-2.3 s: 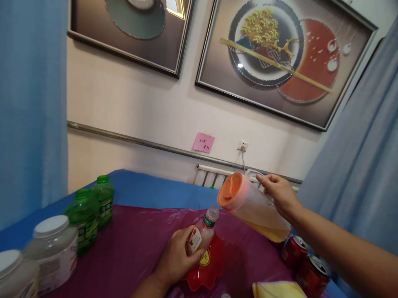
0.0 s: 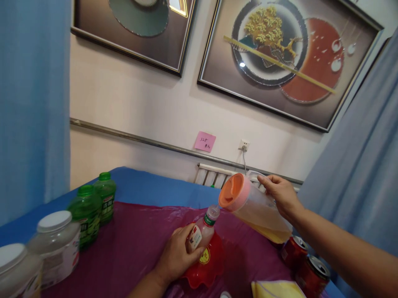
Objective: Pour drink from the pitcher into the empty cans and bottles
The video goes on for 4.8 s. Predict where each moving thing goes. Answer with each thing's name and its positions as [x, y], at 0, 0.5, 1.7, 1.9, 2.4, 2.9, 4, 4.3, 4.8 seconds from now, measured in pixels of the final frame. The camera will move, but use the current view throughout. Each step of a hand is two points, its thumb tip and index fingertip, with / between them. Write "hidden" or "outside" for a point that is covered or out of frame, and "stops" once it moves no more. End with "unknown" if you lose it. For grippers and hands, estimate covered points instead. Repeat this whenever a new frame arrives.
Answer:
clear pitcher with orange lid: [256, 209] [255, 208] [256, 209] [256, 209] [251, 212] [246, 214] [254, 217] stops
white bottle cap: [226, 295] [226, 295] [226, 295] [226, 295] [226, 295] [226, 295] [226, 295] [226, 295] outside
left hand: [200, 248]/[199, 233] [200, 248]/[199, 231] [200, 249]/[199, 232] [200, 249]/[199, 233] [200, 249]/[199, 231] [200, 247]/[196, 225] stops
right hand: [257, 176]/[265, 186] [257, 176]/[265, 187] [258, 176]/[265, 187] [258, 176]/[265, 187] [260, 180]/[265, 193] [264, 197]/[265, 211] unknown

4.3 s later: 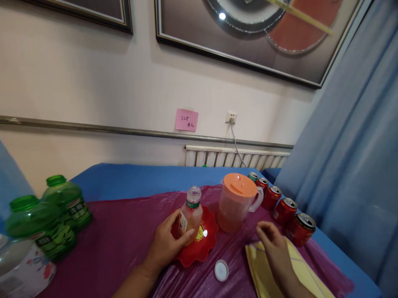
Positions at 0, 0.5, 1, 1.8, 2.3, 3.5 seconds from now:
clear bottle with green neck band and red-white label: [190, 216] [189, 216] [189, 220] [189, 223] stops
white bottle cap: [221, 270] [220, 272] [211, 189] [201, 198] stops
left hand: [189, 229]/[184, 210] [189, 230]/[182, 211] [189, 233]/[186, 212] [189, 237]/[190, 213] stops
right hand: [255, 225]/[255, 224] [219, 288]/[212, 260] [206, 192]/[212, 188] [199, 203]/[199, 193] [196, 204]/[198, 194] [201, 204]/[206, 188]

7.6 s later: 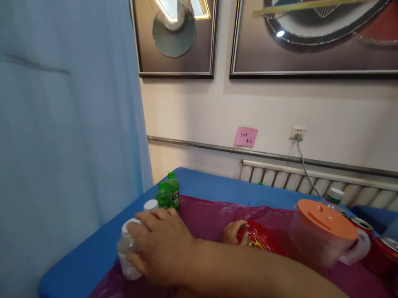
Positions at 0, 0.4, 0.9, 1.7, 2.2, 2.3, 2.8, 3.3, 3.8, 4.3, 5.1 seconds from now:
clear pitcher with orange lid: [320, 237] [320, 237] [320, 237] [320, 237] [320, 237] [320, 237] [320, 237] [320, 237] [320, 237] [320, 237] [312, 226]
clear bottle with white label: [129, 252] [129, 265] [226, 200] [250, 217] [253, 217] [252, 217] [253, 217] [255, 217] [263, 224] [247, 214] [252, 222]
white bottle cap: [130, 226] [190, 219] [258, 211] [275, 223] [278, 225] [277, 223] [277, 224] [279, 224] [292, 225] outside outside
left hand: [249, 231]/[250, 222] [245, 237]/[251, 227] [248, 229]/[252, 224] [242, 224]/[247, 208] [244, 224]/[248, 209] [244, 224]/[246, 208] [244, 225]/[247, 208] [242, 224]/[247, 207] [255, 232]/[250, 211] [253, 224]/[241, 208] [255, 232]/[247, 214]
right hand: [123, 262]/[128, 233] [127, 263]/[133, 244] [249, 216]/[253, 202] [275, 227]/[272, 217] [277, 229]/[274, 218] [276, 230]/[273, 217] [278, 228]/[274, 218] [277, 227]/[274, 215] [289, 233]/[279, 223] outside [351, 211]/[350, 228]

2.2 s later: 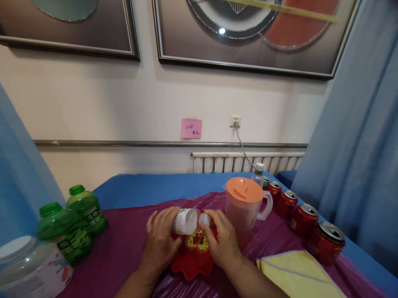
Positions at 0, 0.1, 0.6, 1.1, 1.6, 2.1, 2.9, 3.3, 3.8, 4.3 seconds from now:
clear pitcher with orange lid: [243, 208] [243, 208] [243, 208] [243, 208] [243, 208] [243, 208] [239, 208] [240, 192] [238, 194] [230, 193]
clear bottle with white label: [182, 221] [181, 221] [183, 221] [185, 220] [189, 226] [182, 218] [188, 225] [189, 227] stops
white bottle cap: [205, 220] [203, 219] [204, 220] [206, 219] [210, 218] [225, 291] stops
left hand: [179, 230]/[181, 212] [179, 230]/[180, 212] [179, 231]/[181, 212] [179, 230]/[181, 210] [190, 234]/[184, 213] [186, 227]/[179, 212] [191, 235]/[186, 217] [192, 238]/[187, 218] [193, 243]/[189, 219] [193, 243]/[189, 220]
right hand: [204, 225]/[203, 215] [204, 226]/[200, 214] [206, 224]/[203, 214] [204, 223]/[203, 211] [209, 227]/[197, 221] outside/[227, 295] [260, 187]/[263, 201] [254, 163]/[265, 177] [236, 158]/[254, 169] [222, 158]/[244, 166]

